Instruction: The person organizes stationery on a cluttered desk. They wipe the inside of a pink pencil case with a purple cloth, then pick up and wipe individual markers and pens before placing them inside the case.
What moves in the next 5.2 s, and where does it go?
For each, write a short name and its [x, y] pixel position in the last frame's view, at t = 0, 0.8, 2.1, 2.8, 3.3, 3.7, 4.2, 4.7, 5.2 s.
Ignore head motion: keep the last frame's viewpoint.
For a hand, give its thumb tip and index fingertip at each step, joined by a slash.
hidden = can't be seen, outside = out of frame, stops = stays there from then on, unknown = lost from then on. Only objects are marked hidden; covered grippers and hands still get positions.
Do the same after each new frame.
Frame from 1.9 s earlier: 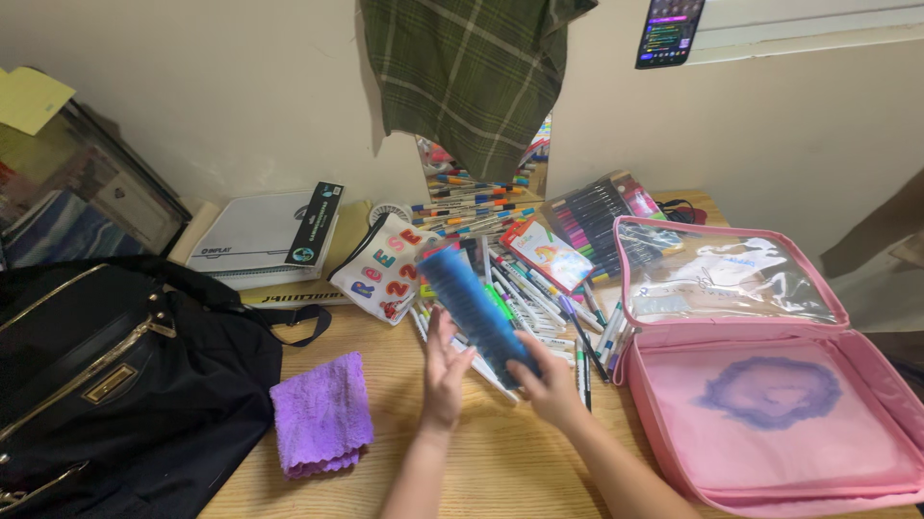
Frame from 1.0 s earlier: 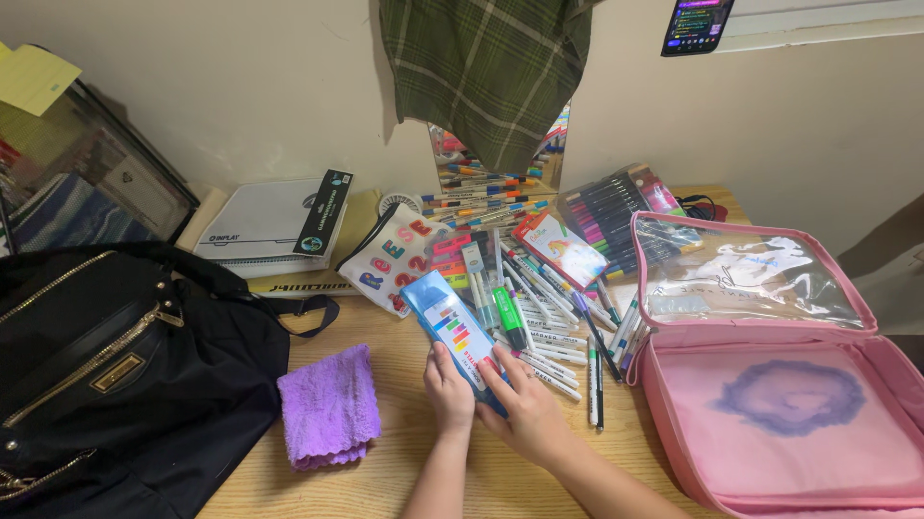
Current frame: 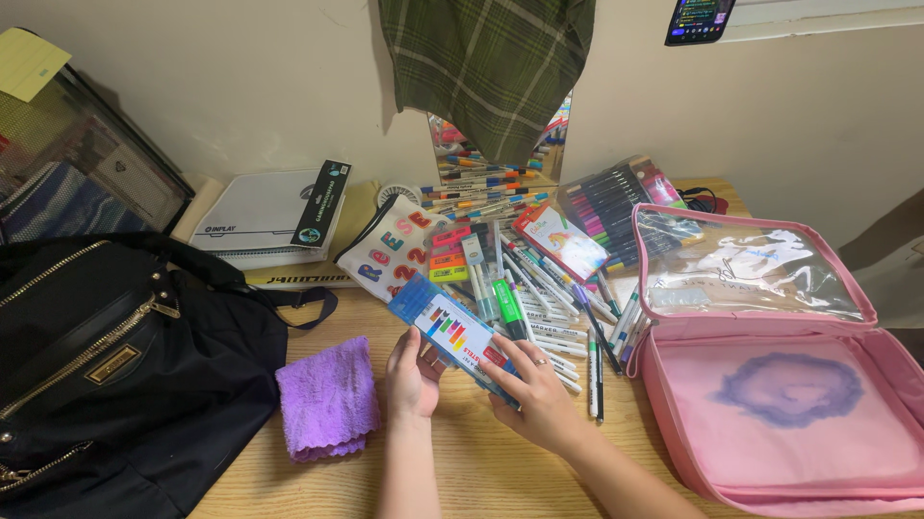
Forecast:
blue plastic crayon case: [459, 334] [475, 323] [466, 328] [476, 335] [485, 327] [463, 376] [474, 389] stops
left hand: [411, 330]/[423, 321] [466, 340]/[467, 323] [444, 338]/[484, 317] [442, 342]/[480, 320] [437, 343]/[468, 323] [396, 368]/[393, 348] [439, 421]/[402, 384] [495, 425]/[485, 365] [409, 326]/[412, 322]
right hand: [495, 398]/[481, 361] [498, 386]/[498, 344] [495, 392]/[494, 351] [531, 355]/[519, 328] [565, 327]/[548, 314] [529, 355]/[510, 346] [528, 347]/[522, 338] [554, 402]/[549, 395] [545, 389]/[529, 340]

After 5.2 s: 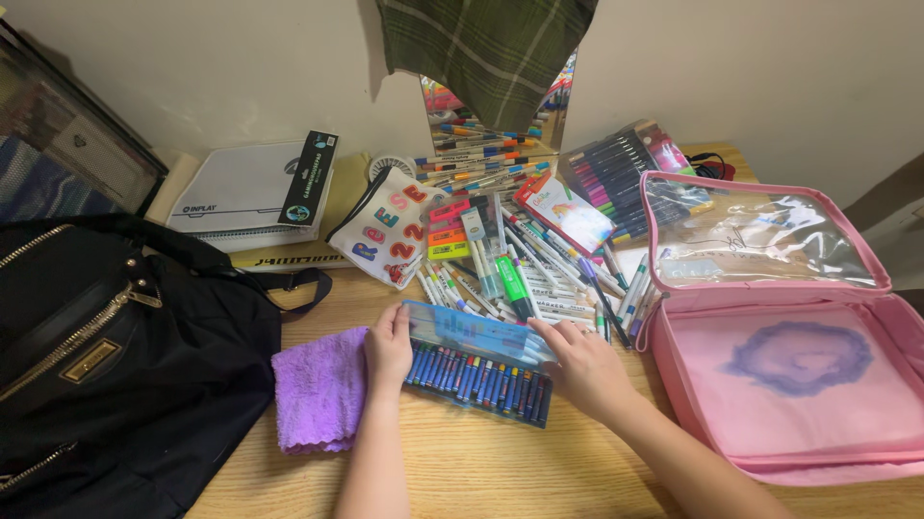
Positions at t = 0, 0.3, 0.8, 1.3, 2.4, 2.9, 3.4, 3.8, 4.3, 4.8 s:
blue plastic crayon case: [478, 363] [473, 357] [476, 365] [501, 366] [476, 362] [475, 365] [471, 363] [409, 316] [371, 294] [373, 290]
purple cloth: [319, 389] [319, 389] [319, 389] [319, 389] [482, 296] [492, 296] [492, 294] [583, 381] [525, 339] [533, 341]
left hand: [406, 307]/[409, 302] [399, 306]/[409, 314] [404, 308]/[410, 314] [419, 319]/[409, 304] [398, 309]/[413, 309] [397, 307]/[411, 308] [388, 304]/[402, 301] [309, 317]/[321, 310] [276, 331]/[289, 319] [281, 329]/[291, 317]
right hand: [550, 370]/[533, 320] [533, 354]/[526, 310] [483, 308]/[509, 300] [372, 329]/[350, 320] [411, 318]/[404, 308] [434, 352]/[431, 350] [425, 349]/[427, 339] [513, 310]/[504, 302] [471, 381]/[453, 361] [432, 303]/[443, 273]

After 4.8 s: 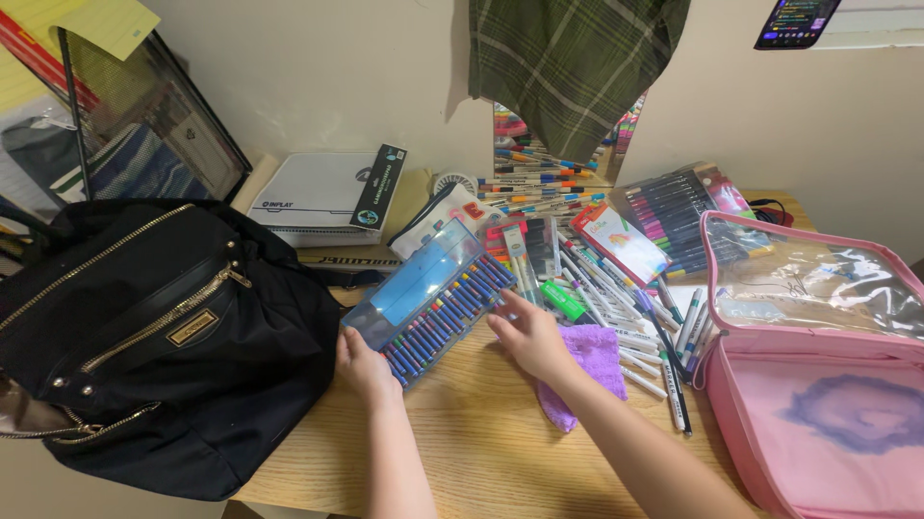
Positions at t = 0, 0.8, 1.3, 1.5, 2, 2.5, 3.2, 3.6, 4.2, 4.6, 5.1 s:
blue plastic crayon case: [429, 303] [428, 313] [378, 372] [365, 362] [382, 357] stops
purple cloth: [585, 371] [585, 371] [585, 371] [575, 371] [505, 396] [544, 397] [462, 393] [531, 356] [549, 318] [593, 339] [630, 368]
white marker with orange band: hidden hidden hidden hidden hidden hidden [527, 364] [544, 370] [573, 381] [608, 353] [657, 315]
left hand: [346, 328]/[354, 318] [341, 331]/[353, 321] [310, 416]/[316, 405] [320, 419]/[308, 404] [408, 385]/[371, 366] [526, 400]/[522, 376] [438, 384]/[433, 364] [549, 378]/[537, 360] [543, 319]/[524, 297] [591, 346]/[586, 309] [623, 371]/[627, 339]
right hand: [492, 320]/[502, 293] [484, 310]/[496, 277] [501, 333]/[499, 301] [519, 348]/[523, 312] [519, 378]/[529, 362] [570, 364]/[562, 353] [552, 386]/[565, 388] [557, 406]/[553, 370] [585, 405]/[592, 401] [644, 344]/[642, 348] [672, 281]/[666, 290]

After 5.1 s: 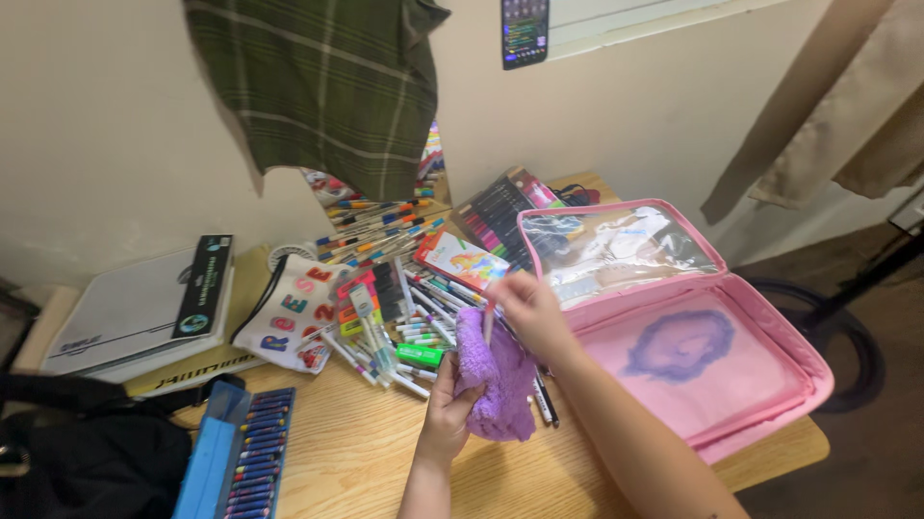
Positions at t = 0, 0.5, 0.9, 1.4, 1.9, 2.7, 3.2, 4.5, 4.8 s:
purple cloth: [495, 375] [450, 357] [392, 351] [353, 358] [395, 350] [399, 362] [423, 383] [391, 378] [369, 372]
white marker with orange band: [488, 323] [608, 396] hidden hidden hidden hidden hidden hidden [603, 419]
white marker with peach band: [504, 398] [504, 398] [504, 398] [447, 382] [419, 352] [409, 345] hidden [612, 365] [603, 406]
left hand: [480, 385]/[476, 352] [411, 356]/[428, 332] [364, 362]/[373, 333] [318, 380]/[321, 349] [356, 372]/[371, 338] [382, 372]/[386, 348] [370, 363]/[384, 343] [334, 366]/[366, 347] [296, 393]/[339, 342]
right hand: [490, 289]/[490, 297] [586, 343]/[589, 343] [546, 336]/[541, 329] [475, 405]/[481, 405] [457, 377]/[462, 376] [437, 377]/[443, 369] [432, 397]/[430, 387] [587, 321]/[594, 332] [580, 371]/[578, 359]

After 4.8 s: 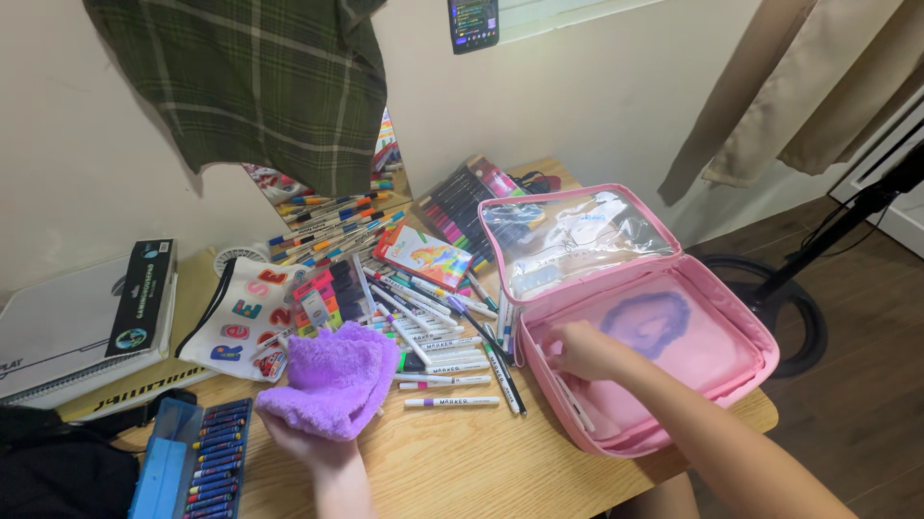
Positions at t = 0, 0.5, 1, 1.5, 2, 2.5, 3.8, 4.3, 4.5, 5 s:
purple cloth: [332, 379] [331, 382] [369, 377] [369, 390] [375, 383] [396, 385] [373, 383] [353, 384] [336, 386] [311, 388]
white marker with purple band: [450, 401] [438, 409] [327, 375] [363, 428] [371, 416] hidden [601, 377] [586, 396] [572, 400] [572, 400]
white marker: [440, 383] [440, 383] [440, 383] [440, 383] [440, 383] [440, 383] [440, 383] [440, 383] [440, 383] [416, 396]
left hand: [253, 407]/[299, 350] [276, 405]/[293, 363] [297, 393]/[340, 348] [319, 372]/[334, 354] [326, 370]/[346, 353] [369, 363]/[386, 352] [320, 357]/[348, 336] [293, 371]/[310, 345] [271, 386]/[296, 346] [242, 416]/[262, 370]
right hand: [548, 360]/[546, 349] [480, 412]/[490, 402] [388, 392]/[394, 381] [392, 427]/[401, 420] [399, 415]/[405, 406] [410, 372]/[416, 367] [574, 326]/[569, 320] [553, 356]/[542, 319] [517, 348]/[505, 332] [430, 401]/[442, 391]

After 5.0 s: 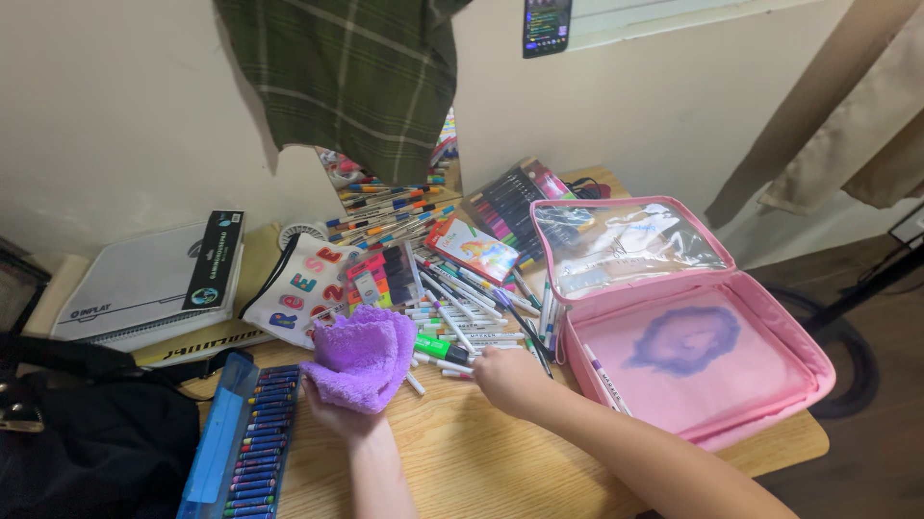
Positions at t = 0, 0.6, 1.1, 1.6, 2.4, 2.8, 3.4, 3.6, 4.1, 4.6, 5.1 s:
purple cloth: [361, 358] [428, 361] [438, 353] [447, 350] [485, 388] [445, 372] [362, 368] [331, 364] [311, 375] [343, 364] [422, 362]
white marker: [462, 375] hidden hidden hidden [477, 314] [582, 316] [615, 385] [621, 396] stops
white marker with lavender band: [413, 382] [413, 382] [413, 382] [413, 382] [413, 382] [413, 382] [413, 382] [413, 382] [399, 375] [423, 333] [447, 385]
left hand: [300, 375]/[319, 335] [385, 344]/[394, 328] [400, 337]/[410, 324] [415, 337]/[428, 323] [470, 352]/[483, 346] [412, 335]/[440, 330] [316, 359]/[336, 333] [281, 386]/[290, 349] [254, 412]/[259, 361] [277, 376]/[306, 328] [386, 345]/[390, 331]
right hand: [471, 383]/[483, 375] [441, 392]/[443, 387] [447, 377]/[446, 368] [448, 362]/[451, 355] [477, 286]/[480, 299] [573, 263]/[577, 276] [598, 361]/[589, 337] [566, 346]/[558, 323] [408, 399]/[414, 388] [441, 369]/[440, 371] [441, 393]/[441, 385]

